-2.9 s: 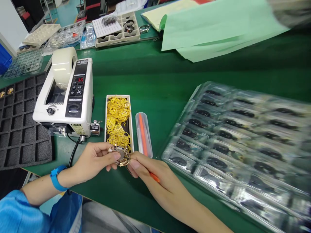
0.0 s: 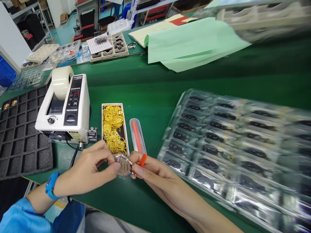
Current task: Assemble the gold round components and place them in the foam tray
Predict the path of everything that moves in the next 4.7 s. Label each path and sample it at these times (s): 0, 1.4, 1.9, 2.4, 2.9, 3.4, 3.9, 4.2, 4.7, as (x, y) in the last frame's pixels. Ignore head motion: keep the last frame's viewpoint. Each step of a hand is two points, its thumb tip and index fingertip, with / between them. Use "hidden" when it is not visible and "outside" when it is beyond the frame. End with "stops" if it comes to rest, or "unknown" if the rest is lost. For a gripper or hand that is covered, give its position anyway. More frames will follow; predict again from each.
orange plastic stick: (143, 161) hidden (183, 126) (153, 148) (185, 165) (158, 166) (132, 179) (156, 185) (136, 188)
gold round watch case: (123, 166) hidden (153, 94) stops
gold round watch case: (14, 102) (14, 102) (13, 105) (28, 121) (90, 186) (109, 146) (108, 148) (110, 150) (112, 152)
yellow plastic ring: hidden hidden hidden hidden hidden (109, 146) (109, 148) (111, 150) (112, 153)
left hand: (117, 164)/(111, 172) (16, 114)/(17, 114) (17, 100)/(15, 98) unknown

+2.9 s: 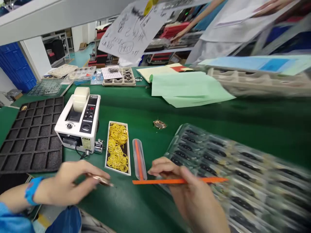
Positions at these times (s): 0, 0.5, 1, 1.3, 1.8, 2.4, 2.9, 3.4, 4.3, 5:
orange plastic stick: (180, 181) (157, 181) (133, 190) (154, 196) (136, 199) (172, 206) (132, 182) (137, 187) (154, 187) (232, 204)
gold round watch case: (102, 180) (116, 156) (115, 156) (117, 159) (118, 162) (114, 169) (118, 168) (118, 167) (115, 161) (115, 163)
yellow plastic ring: hidden (115, 156) (115, 158) (116, 161) (117, 163) (112, 170) (117, 169) (117, 168) (127, 176) hidden
left hand: (92, 169)/(99, 169) (116, 158)/(120, 150) (114, 161)/(119, 151) (117, 164)/(120, 153) (120, 166)/(122, 155) (126, 176)/(122, 173) (118, 182)/(126, 163) (118, 178)/(126, 163) (115, 171)/(120, 156) (115, 156)/(113, 157)
right hand: (177, 164)/(153, 174) (142, 173)/(133, 174) (142, 196)/(125, 192) (141, 186)/(132, 182) (136, 194)/(119, 183) (155, 189)/(137, 183) (126, 170)/(123, 170) (127, 170)/(123, 170) (131, 174)/(134, 182) (221, 188)/(208, 186)

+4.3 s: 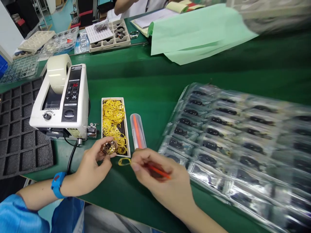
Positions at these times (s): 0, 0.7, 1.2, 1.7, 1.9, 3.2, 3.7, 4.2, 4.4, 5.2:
orange plastic stick: (156, 170) (245, 170) outside (223, 161) (157, 150) (137, 155) (133, 152) (143, 180) (145, 189) (141, 170)
gold round watch case: (109, 148) (105, 152) (105, 148) (110, 149) (112, 149) (117, 154) (115, 155) (115, 158) (109, 156) (113, 158)
small blue-grey disc: hidden hidden hidden (192, 157) (134, 153) (117, 154) (114, 155) hidden hidden hidden
left hand: (111, 157)/(115, 140) (108, 144)/(107, 143) (113, 149)/(110, 139) (115, 156)/(117, 139) (117, 157)/(119, 138) (126, 164)/(124, 146) (122, 152)/(118, 149) (112, 158)/(112, 159) (116, 158)/(107, 154) (116, 160)/(122, 151)
right hand: (129, 159)/(132, 168) (232, 155)/(216, 153) outside (206, 156)/(197, 159) (137, 149)/(138, 158) (124, 151)/(123, 157) (119, 151)/(121, 152) (123, 163)/(121, 166) (125, 169)/(118, 171) (121, 158)/(118, 156)

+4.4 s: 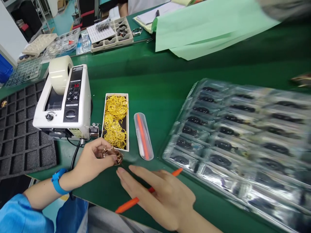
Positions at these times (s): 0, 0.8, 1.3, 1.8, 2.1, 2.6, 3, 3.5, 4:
orange plastic stick: (150, 190) (145, 171) (144, 171) (148, 178) (146, 182) (146, 178) (147, 169) (152, 166) (162, 168)
gold round watch case: (112, 156) (115, 157) (114, 155) (112, 164) (110, 164) (111, 159) (113, 156) (116, 159) (119, 160)
left hand: (119, 158)/(110, 155) (119, 160)/(126, 151) (123, 161)/(124, 151) (126, 166)/(115, 160) (126, 172)/(113, 164) (128, 166)/(116, 161) (125, 154)/(116, 162) (114, 165)/(123, 152) (62, 140)/(63, 146)
right hand: (128, 169)/(121, 172) (124, 158)/(121, 157) (123, 158)/(123, 159) (127, 161)/(120, 164) (125, 163)/(124, 173) (124, 161)/(128, 176) (126, 155)/(133, 174) (126, 158)/(127, 167) (128, 161)/(128, 165)

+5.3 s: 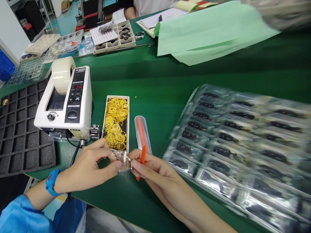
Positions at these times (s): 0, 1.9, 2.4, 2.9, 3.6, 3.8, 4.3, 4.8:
orange plastic stick: (142, 162) (154, 89) (140, 152) (195, 169) (164, 181) (147, 182) (130, 181) (140, 188)
gold round watch case: (121, 161) (129, 91) (180, 90) stops
gold round watch case: (5, 102) (3, 108) (3, 105) (25, 140) (110, 147) (111, 146) (109, 146) (115, 151)
yellow plastic ring: hidden hidden hidden (31, 139) (110, 147) (111, 147) (110, 147) (115, 151)
left hand: (118, 162)/(114, 169) (10, 108)/(8, 107) (11, 100)/(5, 106) (30, 126)/(30, 124) (114, 146)/(116, 137) (113, 146)/(115, 136) (110, 144)/(112, 139) (120, 154)/(121, 140)
right hand: (130, 159)/(129, 170) (136, 88)/(135, 94) (123, 154)/(116, 150) (174, 151)/(154, 147) (136, 165)/(127, 166) (131, 169)/(121, 169) (141, 194)/(117, 181) (131, 173)/(116, 166)

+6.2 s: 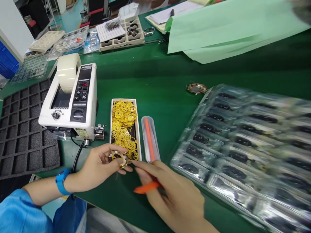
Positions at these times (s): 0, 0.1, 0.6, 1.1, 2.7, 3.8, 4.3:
orange plastic stick: (147, 188) (138, 179) (137, 160) (162, 161) (306, 190) (147, 159) (139, 157)
gold round watch case: (118, 159) (119, 155) (120, 159) (116, 149) (117, 150) (123, 158) (120, 157)
yellow plastic ring: (118, 158) (119, 155) (120, 159) (138, 153) hidden hidden hidden
small blue-grey disc: hidden hidden hidden hidden (222, 167) (123, 158) (121, 157)
left hand: (129, 162)/(127, 153) (127, 165)/(128, 148) (124, 169)/(129, 149) (120, 160)/(121, 144) (122, 159)/(125, 142) (124, 167)/(131, 149) (128, 160)/(128, 150)
right hand: (140, 169)/(130, 166) (130, 164)/(126, 163) (135, 156)/(128, 158) (141, 158)/(146, 168) (243, 173)/(231, 178) (130, 154)/(127, 159) (130, 154)/(128, 161)

